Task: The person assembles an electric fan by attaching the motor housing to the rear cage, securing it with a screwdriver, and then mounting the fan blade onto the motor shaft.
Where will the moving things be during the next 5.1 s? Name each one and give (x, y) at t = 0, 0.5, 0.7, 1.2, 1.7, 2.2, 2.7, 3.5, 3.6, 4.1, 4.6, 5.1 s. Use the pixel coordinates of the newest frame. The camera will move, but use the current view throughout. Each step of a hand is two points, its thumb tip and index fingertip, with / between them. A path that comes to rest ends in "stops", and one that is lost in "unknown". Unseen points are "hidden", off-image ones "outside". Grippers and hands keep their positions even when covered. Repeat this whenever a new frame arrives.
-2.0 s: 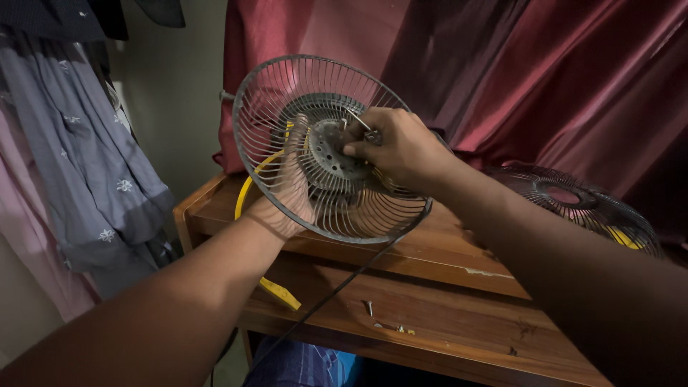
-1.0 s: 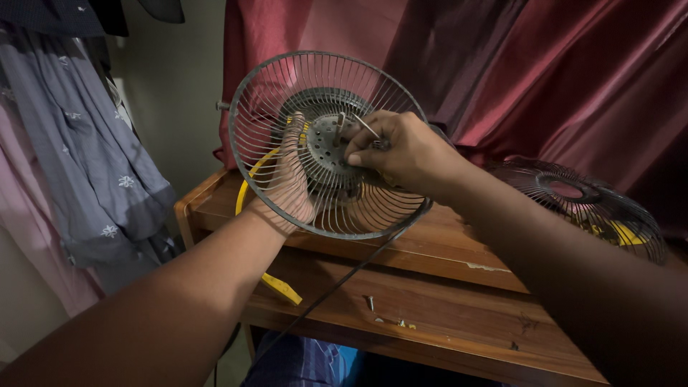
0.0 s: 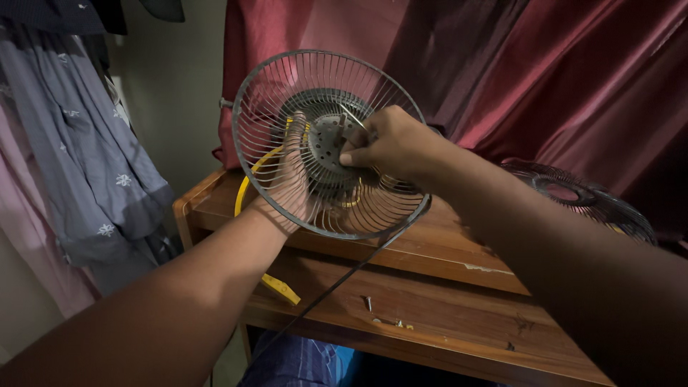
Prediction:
screwdriver: (363, 128) (362, 119) (359, 137) (364, 119) (362, 139) (364, 150) (376, 150) (374, 152) (373, 151) (366, 146) (372, 166) (371, 165)
right hand: (347, 162)/(352, 160) (344, 162)/(349, 155) (340, 160)/(342, 159) (345, 160)/(345, 154) (343, 162)/(347, 155) (344, 162)/(349, 157) (346, 171)/(350, 164) (353, 167)/(348, 159) (353, 166)/(348, 158) (360, 178)/(368, 161) (384, 179)/(358, 167) (390, 176)/(358, 163)

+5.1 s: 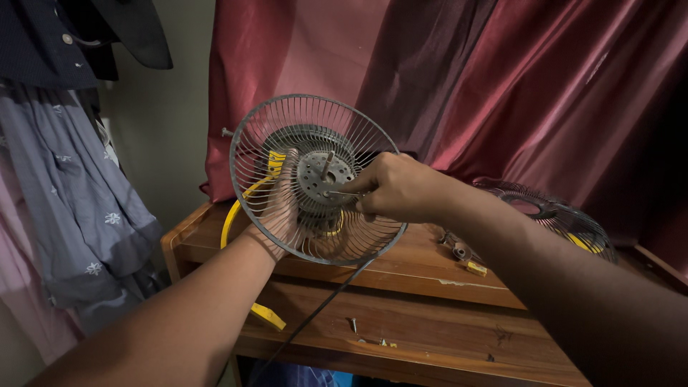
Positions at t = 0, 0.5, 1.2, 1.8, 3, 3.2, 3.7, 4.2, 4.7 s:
screwdriver: (350, 195) (351, 194) (343, 186) (343, 187) (341, 185) (342, 185) (345, 185) stops
right hand: (368, 204)/(338, 193) (369, 202)/(346, 196) (342, 181)/(354, 187) (342, 183)/(356, 186) (340, 173)/(344, 164) (341, 168)/(353, 169) (347, 168)/(351, 162) (365, 183)/(359, 177) (362, 188)/(363, 180)

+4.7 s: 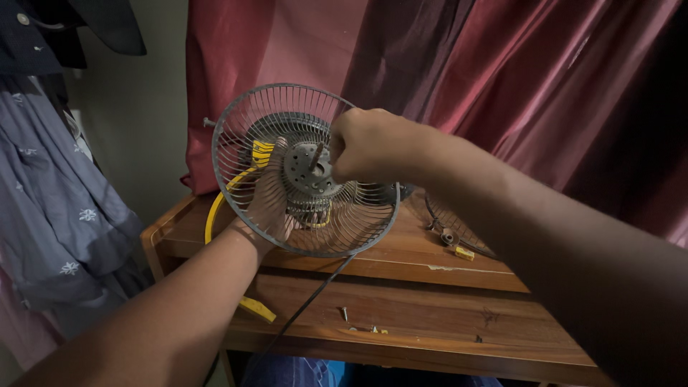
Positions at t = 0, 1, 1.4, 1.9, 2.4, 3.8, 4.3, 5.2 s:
right hand: (344, 175)/(345, 167) (338, 176)/(341, 170) (334, 159)/(340, 164) (332, 169)/(341, 168) (349, 166)/(342, 162) (346, 170)/(345, 164) (345, 175)/(345, 168) (332, 187)/(346, 175)

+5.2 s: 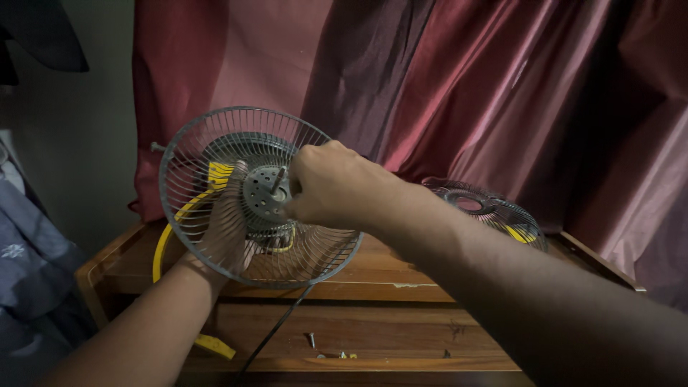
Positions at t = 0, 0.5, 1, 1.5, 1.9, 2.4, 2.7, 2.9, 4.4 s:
screwdriver: (284, 207) (285, 210) (284, 208) (300, 214) (288, 212) (294, 215) (285, 216) stops
right hand: (292, 213)/(307, 200) (292, 209)/(300, 201) (300, 198)/(293, 201) (306, 211)/(313, 215) (306, 207)/(293, 213) (305, 222)/(301, 217) (302, 210)/(287, 212) (304, 218)/(293, 208) (305, 216)/(290, 218)

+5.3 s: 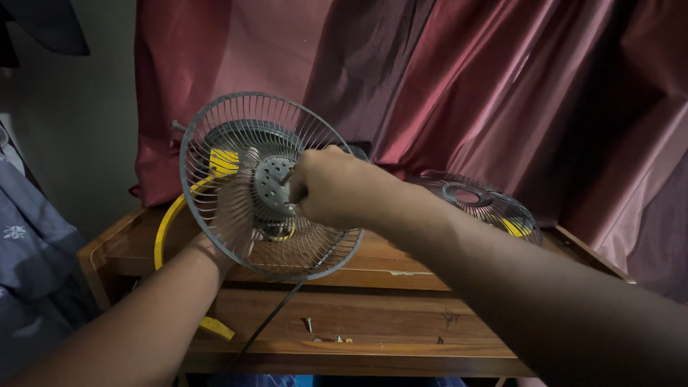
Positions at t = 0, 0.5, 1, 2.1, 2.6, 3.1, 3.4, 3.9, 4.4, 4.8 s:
rear fan cage with motor: (274, 186) (277, 189) (271, 181) (249, 174) (261, 178) (255, 174) (248, 175) (224, 170) (234, 173) (241, 172)
screwdriver: (311, 206) (321, 207) (354, 186) hidden hidden hidden (353, 223) stops
black motor housing cover: hidden hidden (347, 176) (353, 177) (353, 170) (377, 173) (383, 175) (389, 169) (384, 180) (360, 179)
domed front fan grille: (473, 211) (473, 211) (473, 211) (473, 211) (473, 211) (473, 211) (468, 228) (475, 227) (478, 230) (459, 221)
left hand: (246, 153)/(274, 163) (249, 158)/(275, 170) (239, 147)/(278, 162) (205, 151)/(259, 151) (218, 153)/(266, 158) (211, 152)/(262, 157) (204, 150)/(258, 153) (179, 165)/(245, 159) (193, 153)/(246, 152) (192, 157)/(244, 152)
right hand: (306, 209)/(292, 203) (308, 201)/(301, 202) (354, 192)/(366, 193) (341, 210)/(362, 214) (329, 173)/(382, 173) (385, 169)/(415, 161) (412, 161)/(432, 162) (417, 160)/(441, 160) (393, 170)/(424, 157) (373, 185)/(371, 163)

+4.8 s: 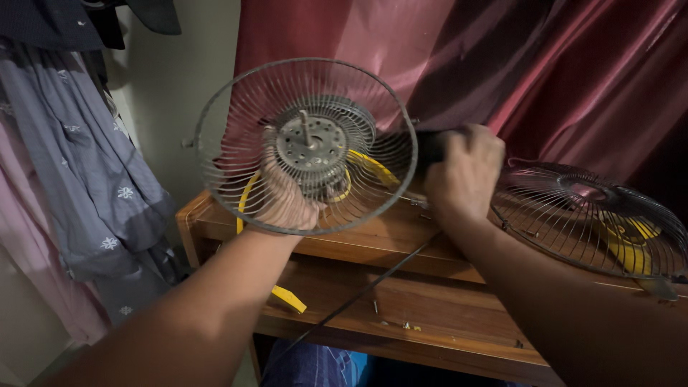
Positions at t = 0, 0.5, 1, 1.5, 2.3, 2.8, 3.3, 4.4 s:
rear fan cage with motor: (308, 145) (320, 148) (323, 150) (317, 149) (328, 152) (334, 158) (339, 162) (343, 164)
black motor housing cover: (443, 153) (457, 156) stops
left hand: (264, 128)/(313, 126) (277, 124)/(320, 126) (278, 125)/(319, 126) (279, 126)/(319, 129) (294, 126)/(325, 135) (301, 127)/(324, 131) (312, 127)/(342, 139) (318, 136)/(338, 140)
right hand: (446, 167)/(446, 142) (402, 179)/(407, 169) (386, 178)/(389, 172) (406, 173)/(404, 169) (401, 135)/(401, 126) (359, 152)/(359, 143) (358, 152)/(349, 140) (345, 152)/(339, 150)

